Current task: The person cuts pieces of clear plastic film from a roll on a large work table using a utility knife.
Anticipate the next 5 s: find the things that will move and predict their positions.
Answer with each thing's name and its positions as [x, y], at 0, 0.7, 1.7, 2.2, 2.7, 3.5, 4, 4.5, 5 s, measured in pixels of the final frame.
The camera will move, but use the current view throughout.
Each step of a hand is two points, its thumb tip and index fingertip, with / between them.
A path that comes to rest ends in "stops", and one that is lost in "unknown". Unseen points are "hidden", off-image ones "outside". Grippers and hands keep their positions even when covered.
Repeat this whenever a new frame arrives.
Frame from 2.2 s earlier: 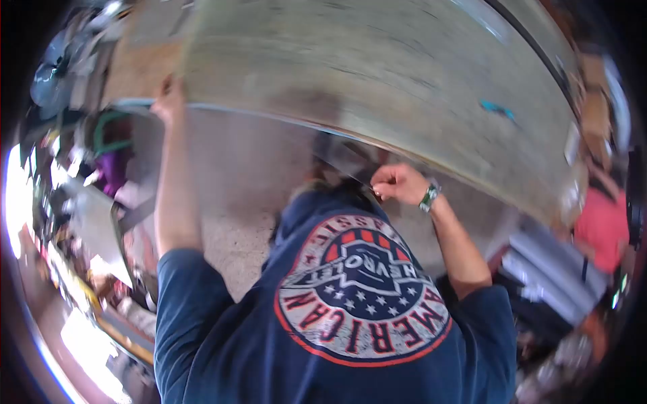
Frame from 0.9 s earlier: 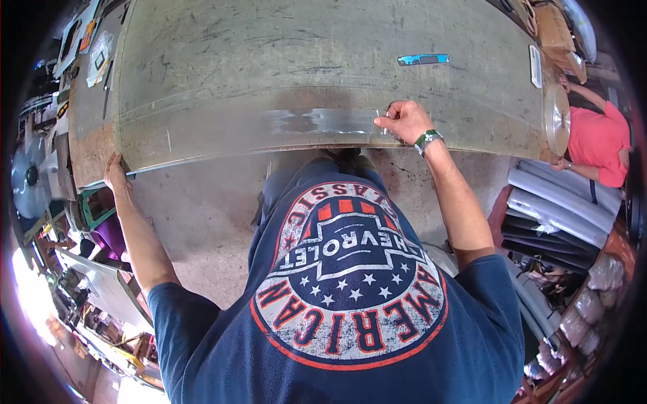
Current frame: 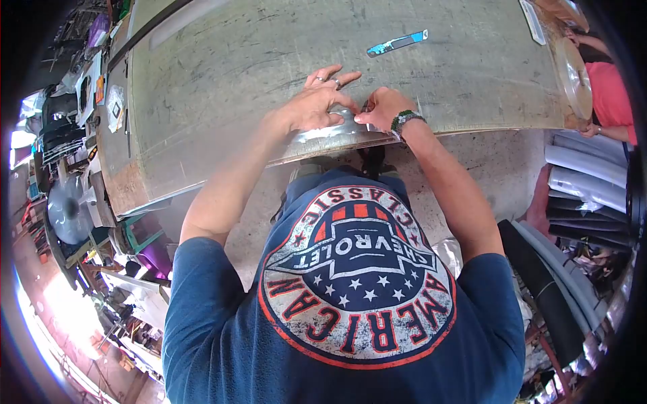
blue utility knife: [397, 43] [397, 43] [450, 73] [378, 154] [371, 143] [372, 164] [382, 122] [390, 90] [391, 93]
clear plastic film strip: [278, 144] [286, 141] [288, 141] [297, 133] [300, 133] [302, 133] [293, 132] [243, 146] [234, 138]
left hand: [337, 121]/[357, 112] [338, 124]/[355, 112] [338, 122]/[354, 111] [336, 122]/[353, 111] [335, 122]/[352, 110] [336, 122]/[352, 110] [332, 113]/[348, 103] [309, 112]/[299, 105] [289, 93]/[283, 90]
right hand: [359, 121]/[370, 113] [407, 117]/[420, 113] [436, 53]/[430, 61] [361, 138]/[358, 136] [354, 128]/[353, 124] [352, 148]/[354, 143] [363, 133]/[368, 102] [375, 91]/[376, 75] [308, 86]/[310, 80]

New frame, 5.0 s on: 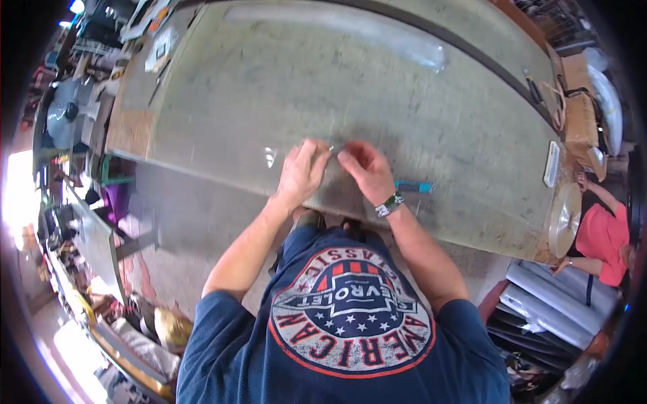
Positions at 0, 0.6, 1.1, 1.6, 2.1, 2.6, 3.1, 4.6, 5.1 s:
clear plastic film strip: [253, 154] [310, 71] [284, 36] [320, 23] [318, 29] [330, 35] [343, 16] stops
clear plastic film strip: hidden hidden hidden hidden hidden hidden hidden [291, 157] [327, 165]
left hand: [325, 154]/[322, 148] [218, 68]/[216, 75] [251, 19]/[253, 9] [231, 9]/[230, 9] [234, 9]/[229, 3] [235, 11]/[228, 9] [223, 10]/[218, 9] [252, 136]/[241, 128] [221, 151]/[215, 136]
right hand: [344, 158]/[347, 151] [443, 64]/[441, 68] [261, 22]/[265, 11] [392, 29]/[397, 32] [418, 46]/[424, 49] [429, 50]/[438, 53] [468, 91]/[474, 93] [354, 224]/[351, 217] [343, 199]/[352, 210]

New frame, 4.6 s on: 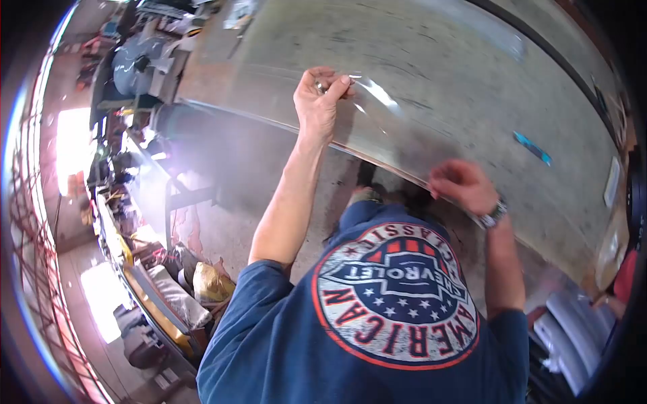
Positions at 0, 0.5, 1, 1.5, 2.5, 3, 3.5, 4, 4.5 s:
clear plastic film strip: [382, 106] [414, 125] [409, 173] [434, 171] [290, 119] [298, 113] [295, 111] [299, 117] [335, 127]
left hand: [346, 79]/[334, 72] [309, 95]/[303, 81] [389, 176]/[384, 165] [368, 138]/[357, 134] [221, 102]/[215, 105] [227, 90]/[223, 88] stops
right hand: [436, 185]/[433, 179] [427, 160]/[434, 174] [416, 189]/[425, 198] [483, 202]/[484, 199] [411, 151]/[416, 158] [429, 161]/[432, 166] [430, 163]/[432, 165] [432, 166]/[434, 168] [446, 175]/[453, 182]

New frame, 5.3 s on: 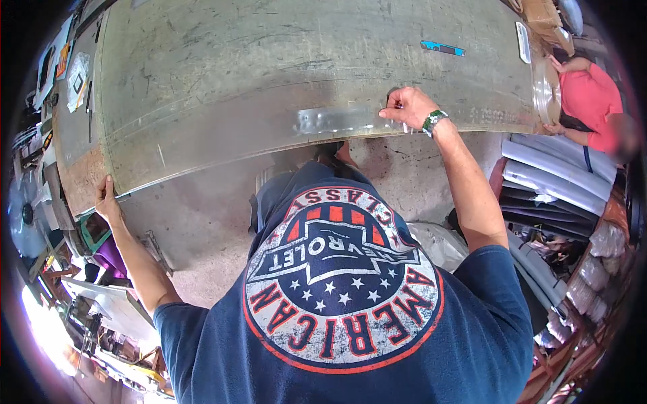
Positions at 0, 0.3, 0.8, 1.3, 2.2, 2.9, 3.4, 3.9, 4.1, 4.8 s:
blue utility knife: [443, 47] [443, 47] [443, 47] [443, 47] [442, 54] [470, 95] [394, 152] [388, 140] [386, 140] [394, 117]
clear plastic film strip: [258, 131] [258, 132] [257, 126] [299, 128] [313, 123] [303, 124] [301, 124] [301, 122] [300, 123] [306, 120]
left hand: [109, 178]/[108, 176] [109, 178]/[108, 176] [105, 170]/[99, 173] [363, 118]/[381, 110] [353, 119]/[374, 111] [351, 118]/[372, 111] [350, 117]/[371, 110] [349, 118]/[371, 109] [349, 117]/[371, 109] [340, 110]/[369, 108]
right hand: [382, 116]/[394, 112] [381, 117]/[393, 114] [383, 117]/[395, 111] [383, 114]/[396, 107] [439, 57]/[439, 48] [468, 83]/[452, 95] [389, 143]/[386, 137] [382, 132]/[378, 127] [380, 130]/[377, 125] [427, 133]/[433, 112]

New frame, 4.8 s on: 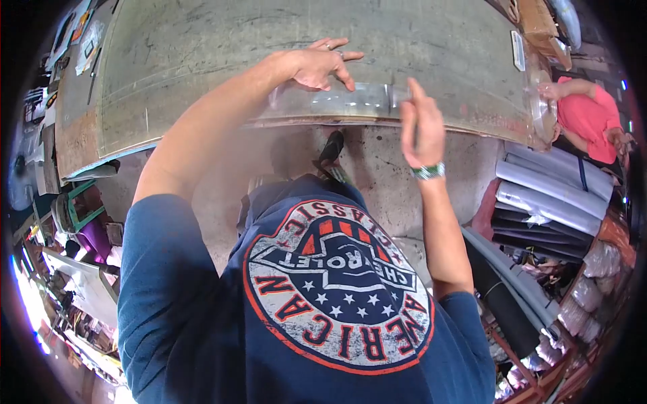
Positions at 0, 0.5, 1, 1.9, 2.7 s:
blue utility knife: [375, 98] [382, 87] [379, 62] stops
clear plastic film strip: [288, 99] [238, 94] [221, 80] outside outside
left hand: [321, 88]/[350, 88] [311, 82]/[302, 65] [316, 55]/[310, 49] outside outside
right hand: [405, 105]/[410, 82] [394, 88]/[380, 62] [331, 53]/[327, 51] outside outside

